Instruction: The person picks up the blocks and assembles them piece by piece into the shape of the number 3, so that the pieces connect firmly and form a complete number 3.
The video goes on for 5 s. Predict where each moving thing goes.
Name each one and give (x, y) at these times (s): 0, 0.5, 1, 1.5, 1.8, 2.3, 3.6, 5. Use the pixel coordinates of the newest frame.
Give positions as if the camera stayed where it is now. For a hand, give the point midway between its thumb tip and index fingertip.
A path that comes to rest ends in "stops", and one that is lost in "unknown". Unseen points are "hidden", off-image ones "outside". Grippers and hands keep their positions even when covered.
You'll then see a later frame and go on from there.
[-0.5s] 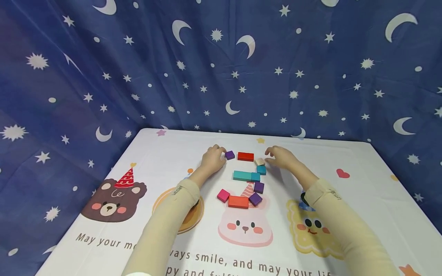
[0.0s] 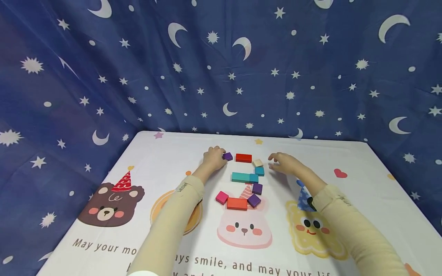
left hand: (225, 157) (224, 159) (226, 159) (227, 158) (228, 158) (228, 157) (227, 197) (231, 203)
right hand: (269, 163) (271, 167) (271, 166) (271, 165) (270, 165) (265, 163) (253, 194) (253, 197)

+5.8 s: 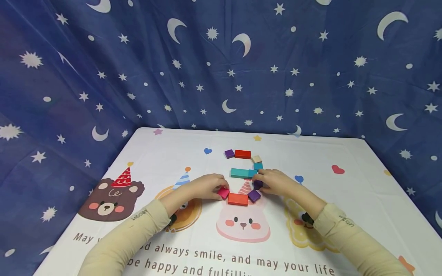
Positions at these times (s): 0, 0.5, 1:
right hand: (256, 187) (253, 192) (240, 201)

